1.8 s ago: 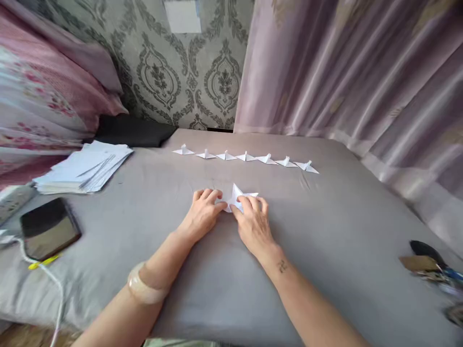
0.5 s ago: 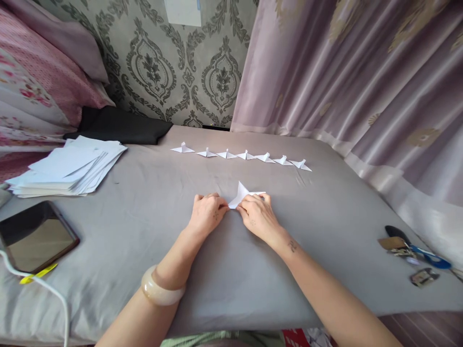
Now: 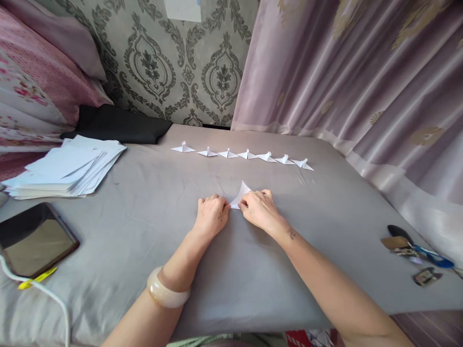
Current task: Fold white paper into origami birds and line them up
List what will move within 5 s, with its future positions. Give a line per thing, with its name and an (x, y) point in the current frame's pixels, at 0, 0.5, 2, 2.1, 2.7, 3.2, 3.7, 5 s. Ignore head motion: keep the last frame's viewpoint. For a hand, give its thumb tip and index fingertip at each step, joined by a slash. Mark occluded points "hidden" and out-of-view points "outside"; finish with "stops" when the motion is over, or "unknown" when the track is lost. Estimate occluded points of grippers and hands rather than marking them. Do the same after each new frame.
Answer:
left hand: (227, 205)/(227, 210) (227, 205)/(225, 210) (234, 213)/(239, 218) (234, 213)/(240, 217) (228, 216)/(243, 211) (223, 219)/(247, 212) (229, 215)/(238, 221) (226, 209)/(233, 202)
right hand: (242, 203)/(243, 211) (243, 202)/(244, 212) (266, 202)/(261, 203) (261, 208)/(255, 208) (254, 212)/(247, 206) (254, 217)/(245, 212) (253, 219)/(243, 210) (242, 213)/(244, 209)

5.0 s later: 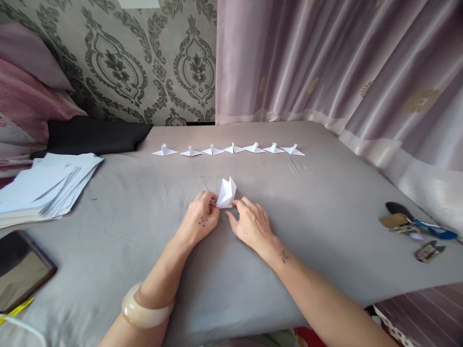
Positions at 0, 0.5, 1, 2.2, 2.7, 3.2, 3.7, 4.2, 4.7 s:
left hand: (211, 209)/(218, 202) (215, 211)/(225, 210) (219, 213)/(228, 211) (211, 219)/(231, 205) (213, 220)/(230, 212) (221, 205)/(220, 208) (217, 207)/(217, 211) (214, 209)/(216, 214) (219, 207)/(217, 207)
right hand: (230, 212)/(232, 207) (238, 206)/(237, 213) (236, 204)/(240, 217) (240, 210)/(230, 204) (239, 215)/(230, 204) (239, 215)/(230, 204) (238, 217)/(227, 205) (236, 221)/(225, 207) (239, 215)/(226, 205)

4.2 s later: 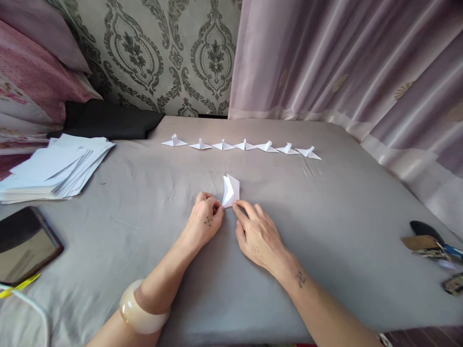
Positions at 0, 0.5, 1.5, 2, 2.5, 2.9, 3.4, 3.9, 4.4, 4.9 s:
white origami paper: (231, 191) (231, 191) (233, 190) (240, 205) (243, 209) (243, 207) (237, 212) (236, 231) (235, 235) (240, 244)
left hand: (221, 207)/(222, 213) (226, 206)/(223, 205) (225, 197)/(221, 205) (237, 210)/(233, 202) (242, 216)/(237, 218) (243, 216)/(243, 218) (241, 220)/(243, 216) (232, 214)/(229, 211) (237, 217)/(239, 221) (238, 217)/(241, 221)
right hand: (242, 222)/(232, 206) (247, 217)/(233, 204) (244, 203)/(239, 206) (257, 210)/(255, 215) (260, 213)/(256, 217) (251, 218)/(245, 206) (253, 219)/(239, 214) (253, 223)/(240, 222) (250, 224)/(241, 230) (255, 223)/(250, 235)

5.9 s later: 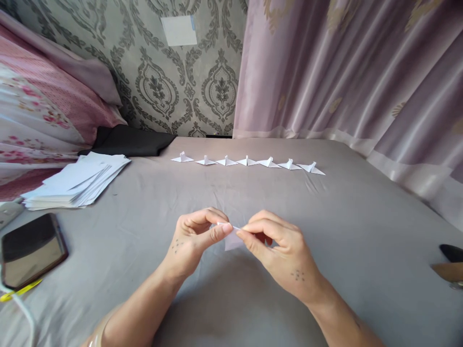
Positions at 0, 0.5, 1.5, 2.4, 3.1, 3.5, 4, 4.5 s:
white origami paper: (233, 237) (236, 229) (231, 206) (233, 216) (233, 212) (237, 206) (237, 207) (236, 210)
left hand: (232, 226)/(227, 235) (230, 233)/(238, 238) (226, 210)/(224, 211) (220, 206)/(212, 183) (231, 219)/(230, 199) (222, 210)/(212, 192) (226, 210)/(238, 211) (223, 210)/(220, 198)
right hand: (244, 235)/(246, 245) (242, 237)/(245, 248) (254, 233)/(233, 226) (252, 218)/(265, 187) (249, 219)/(246, 207) (255, 214)/(252, 205) (252, 218)/(247, 208) (250, 220)/(244, 211)

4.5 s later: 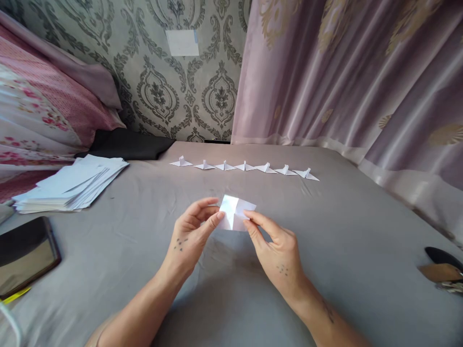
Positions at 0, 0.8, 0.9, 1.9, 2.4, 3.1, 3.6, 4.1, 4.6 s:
white origami paper: (236, 213) (235, 217) (237, 217) (235, 237) (234, 235) (236, 232) (236, 233) (235, 236) (241, 241)
left hand: (224, 213)/(221, 202) (227, 223)/(233, 222) (226, 223)/(234, 221) (235, 223)/(232, 228) (232, 219)/(233, 226) (236, 227)/(234, 227) (235, 230)/(236, 226) (234, 227)/(236, 229) (243, 236)/(242, 240)
right hand: (249, 223)/(243, 214) (248, 226)/(238, 220) (249, 226)/(237, 221) (249, 227)/(240, 228) (246, 229)/(237, 227) (241, 229)/(239, 231) (242, 232)/(241, 236) (239, 231)/(241, 222) (242, 229)/(236, 229)

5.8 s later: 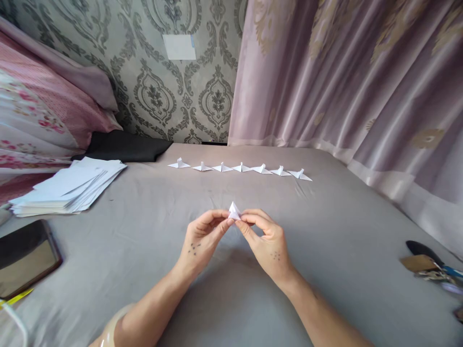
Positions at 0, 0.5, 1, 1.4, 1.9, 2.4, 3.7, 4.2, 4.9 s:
white origami paper: (234, 212) (239, 190) (247, 155) (247, 154) (244, 155) (244, 153) (243, 154) stops
left hand: (233, 221)/(233, 219) (239, 199)/(239, 199) (245, 164)/(245, 162) (241, 155)/(243, 150) (234, 156)/(242, 157) (241, 157)/(241, 156) (243, 158)/(240, 162) (243, 159)/(243, 159) (239, 162)/(242, 164)
right hand: (239, 223)/(236, 225) (243, 200)/(242, 202) (250, 163)/(249, 165) (253, 161)/(254, 160) (251, 166)/(248, 159) (249, 164)/(246, 161) (247, 162)/(246, 162) (249, 161)/(246, 159) (246, 164)/(243, 161)

